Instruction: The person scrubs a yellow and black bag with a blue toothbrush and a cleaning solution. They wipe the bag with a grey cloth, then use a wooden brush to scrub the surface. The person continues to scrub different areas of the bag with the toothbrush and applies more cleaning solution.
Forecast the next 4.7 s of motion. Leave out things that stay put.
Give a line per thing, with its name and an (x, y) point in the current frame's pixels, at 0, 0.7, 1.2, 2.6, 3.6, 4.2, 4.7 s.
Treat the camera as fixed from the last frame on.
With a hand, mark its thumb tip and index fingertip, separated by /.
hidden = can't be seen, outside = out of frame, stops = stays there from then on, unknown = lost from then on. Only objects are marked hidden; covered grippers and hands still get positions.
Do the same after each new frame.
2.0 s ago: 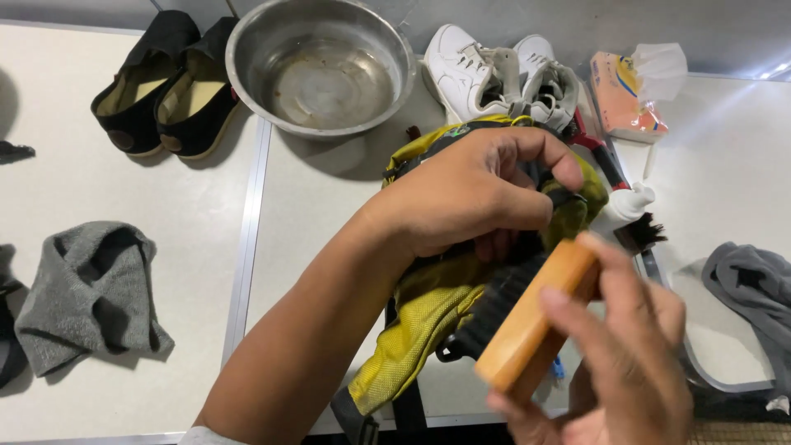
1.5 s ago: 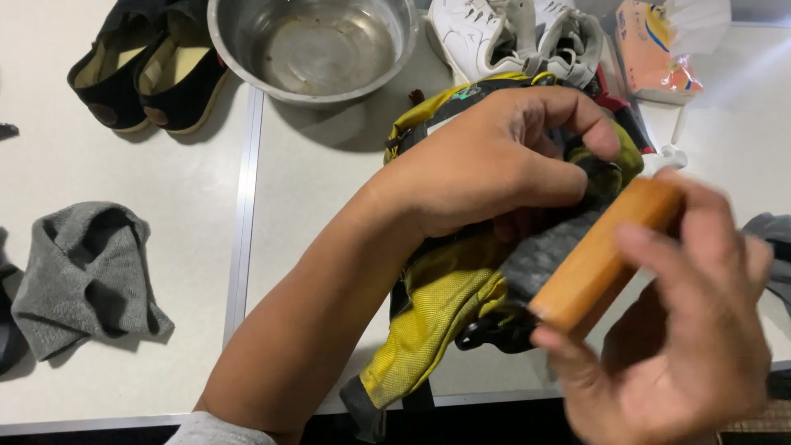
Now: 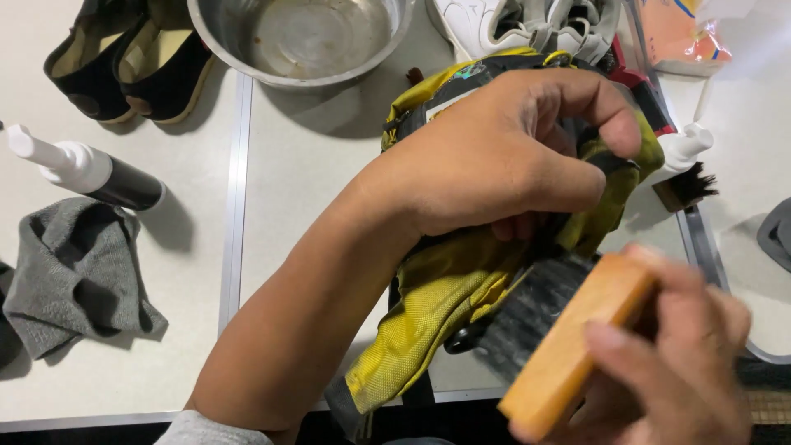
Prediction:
yellow and black bag: (494, 216) (506, 219) (511, 224) (505, 228) (519, 232) stops
wooden block brush with black bristles: (566, 340) (566, 342) (630, 287) (620, 309) (599, 330) (636, 294) (573, 355)
left hand: (583, 189)/(624, 156) (581, 197)/(620, 161) (595, 202)/(631, 162) (602, 208)/(633, 174) (598, 219)/(639, 181) (602, 216)/(638, 175) (599, 229)/(635, 184)
right hand: (522, 398)/(592, 326) (524, 417)/(588, 332) (577, 365)/(673, 262) (571, 394)/(657, 290) (538, 406)/(628, 309) (597, 375)/(678, 268) (593, 362)/(639, 282)

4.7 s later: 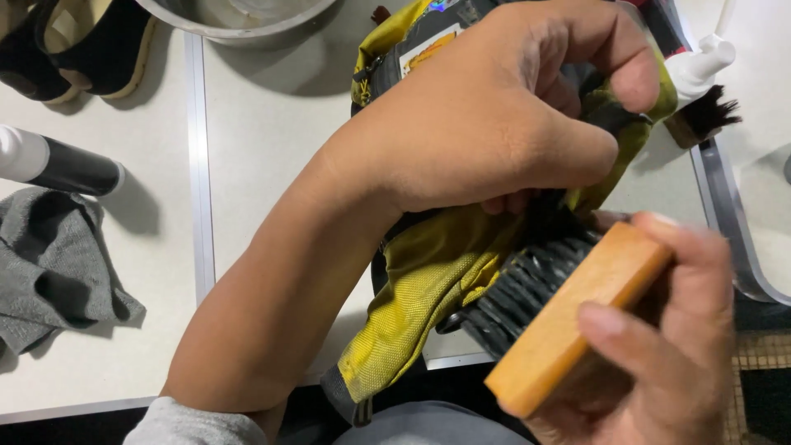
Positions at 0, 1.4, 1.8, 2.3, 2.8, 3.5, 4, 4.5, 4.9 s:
yellow and black bag: (488, 179) (491, 228) (503, 180) (498, 154) (487, 148) (473, 162) (475, 147) (486, 151) (459, 170)
wooden block brush with black bristles: (566, 311) (600, 287) (635, 250) (532, 342) (574, 341) (727, 327) (589, 421) (515, 428) (688, 301)
left hand: (586, 165)/(629, 104) (567, 212)/(599, 163) (576, 180)/(626, 125) (569, 169)/(626, 121) (556, 148)/(628, 95) (532, 105)/(575, 35) (514, 78)/outside (524, 88)/outside (500, 98)/(530, 10)
right hand: (586, 319)/(641, 227) (531, 364)/(655, 263) (566, 335)/(657, 251) (485, 391)/(530, 340) (510, 400)/(569, 290) (563, 318)/(678, 190) (467, 366)/(537, 260) (427, 365)/(467, 275) (540, 279)/(644, 151)

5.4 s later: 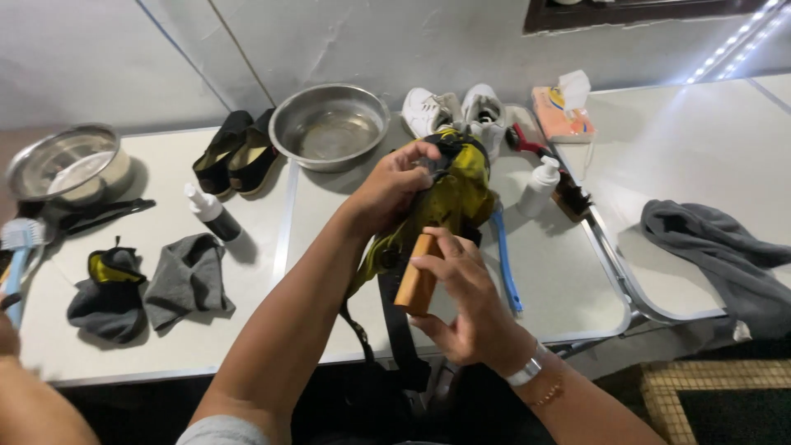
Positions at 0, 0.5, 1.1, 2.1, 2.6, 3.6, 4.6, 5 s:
yellow and black bag: (442, 200) (438, 220) (430, 219) (423, 217) (423, 220) (426, 218) (425, 217) (431, 222)
wooden block brush with black bristles: (417, 272) (608, 272) (580, 258) (565, 252) stops
blue long-handled toothbrush: (504, 253) (504, 253) (504, 253) (526, 261) (482, 286) (450, 312) (481, 296) (495, 270)
left hand: (431, 181)/(436, 160) (436, 260)/(439, 234) (410, 277)/(409, 262) (413, 300)/(401, 292) (395, 302)/(402, 295) (393, 297)/(403, 293) (393, 293)/(391, 269) (403, 274)/(380, 251)
right hand: (409, 320)/(414, 264) (669, 267)/(608, 257) (592, 256)/(595, 256) (529, 259)/(528, 257) (499, 285)/(497, 290) (448, 310)/(459, 320) (478, 302)/(483, 304) (494, 282)/(490, 271)

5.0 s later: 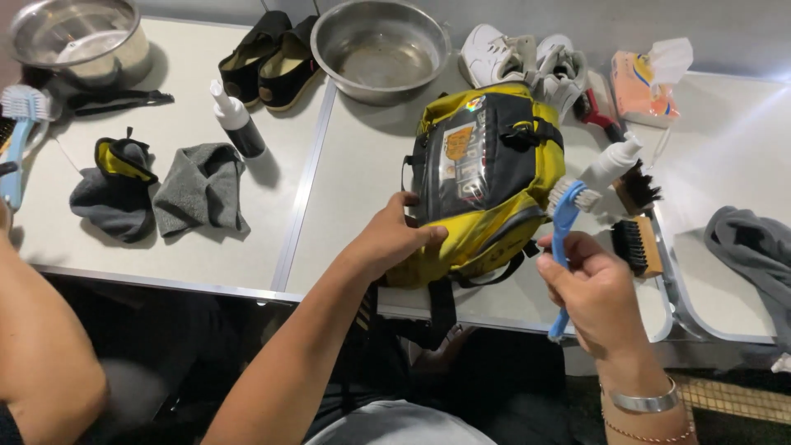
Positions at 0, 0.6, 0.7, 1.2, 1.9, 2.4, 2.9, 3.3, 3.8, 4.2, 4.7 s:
yellow and black bag: (486, 179) (505, 183) (505, 186) (514, 187) (511, 193) (510, 192) (518, 186) (521, 183) (519, 183) (500, 185) (513, 192)
blue long-handled toothbrush: (561, 247) (626, 222) (639, 229) (594, 276) (559, 308) (553, 311) (558, 302) (532, 311) (530, 294) (578, 298) (590, 293)
left hand: (444, 231)/(417, 201) (481, 234)/(440, 198) (484, 232)/(448, 196) (488, 232)/(449, 190) (481, 237)/(445, 196) (474, 241)/(445, 200) (483, 243)/(454, 199) (476, 245)/(437, 213) (476, 266)/(474, 245) (439, 241)/(436, 207) (456, 274)/(463, 228)
right hand: (541, 259)/(539, 246) (615, 231)/(614, 235) (614, 226)/(643, 225) (577, 268)/(586, 290) (538, 304)/(557, 321) (534, 310)/(548, 321) (550, 297)/(557, 302) (520, 305)/(536, 314) (524, 291)/(531, 302) (568, 302)/(575, 289) (575, 307)/(585, 283)

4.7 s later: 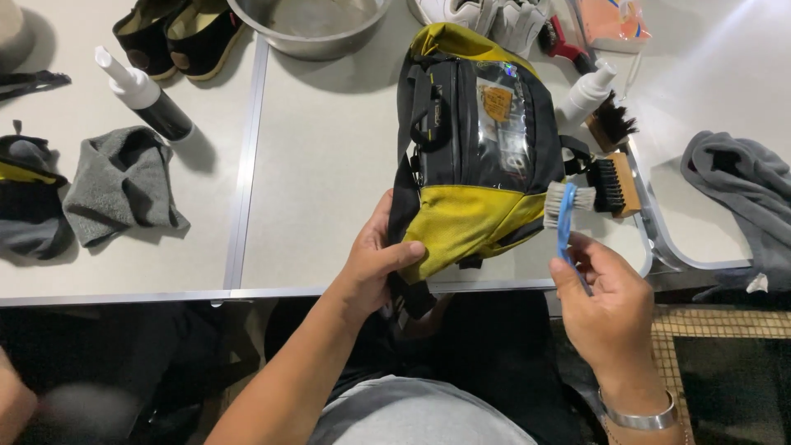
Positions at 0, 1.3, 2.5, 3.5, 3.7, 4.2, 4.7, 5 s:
yellow and black bag: (476, 146) (484, 158) (487, 155) (481, 147) (486, 148) (478, 145) (461, 143) (452, 142)
blue long-handled toothbrush: (569, 245) (637, 330) (625, 359) (486, 277) (495, 261) (489, 270) (565, 242) (542, 230)
left hand: (422, 248)/(426, 194) (427, 259)/(440, 205) (433, 260)/(439, 205) (418, 263)/(430, 207) (425, 266)/(433, 208) (415, 264)/(423, 210) (383, 216)/(395, 199) (383, 222)/(392, 196)
right hand: (554, 264)/(563, 236) (648, 388)/(606, 442) (611, 418)/(554, 442) (506, 297)/(500, 272) (516, 282)/(509, 260) (501, 290)/(496, 270) (560, 246)/(564, 229) (535, 222)/(518, 201)

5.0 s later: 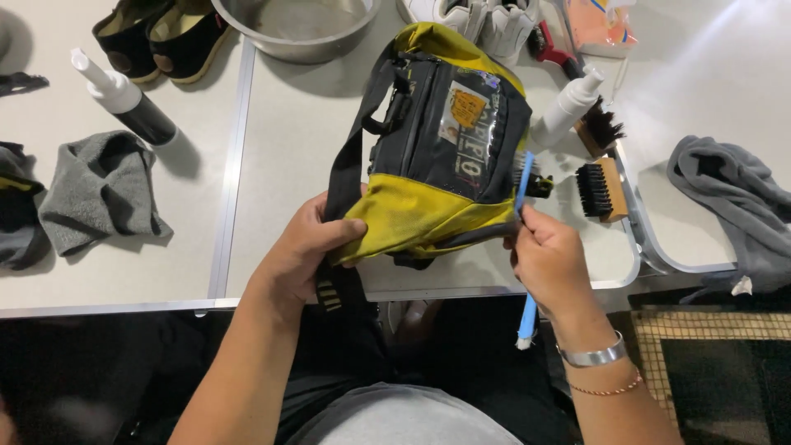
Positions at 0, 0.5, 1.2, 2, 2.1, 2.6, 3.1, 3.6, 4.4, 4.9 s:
yellow and black bag: (435, 146) (405, 121) (407, 126) (399, 117) (397, 116) (396, 120) (391, 122) (395, 127) (407, 130) (405, 124)
blue long-handled toothbrush: (523, 235) (536, 180) (523, 174) (523, 174) (523, 174) (523, 174) (523, 174) (523, 174) (534, 188) (511, 203)
white foam pump bottle: (566, 110) (566, 110) (568, 99) (472, 220) (463, 221) (461, 227) (485, 214) (632, 148) (569, 115) (569, 115)
left hand: (367, 227)/(377, 200) (349, 205)/(352, 190) (346, 221)/(358, 183) (344, 220)/(359, 184) (344, 220)/(359, 184) (348, 223)/(359, 188) (354, 213)/(360, 168) (351, 222)/(360, 181) (350, 222)/(360, 210) (350, 222)/(358, 218)
right hand: (520, 225)/(503, 205) (531, 186)/(535, 175) (557, 107)/(635, 58) (460, 238)/(467, 184) (452, 239)/(458, 185) (451, 241)/(456, 193) (473, 218)/(480, 175) (619, 146)/(668, 107) (531, 203)/(546, 174) (530, 246)/(524, 220)

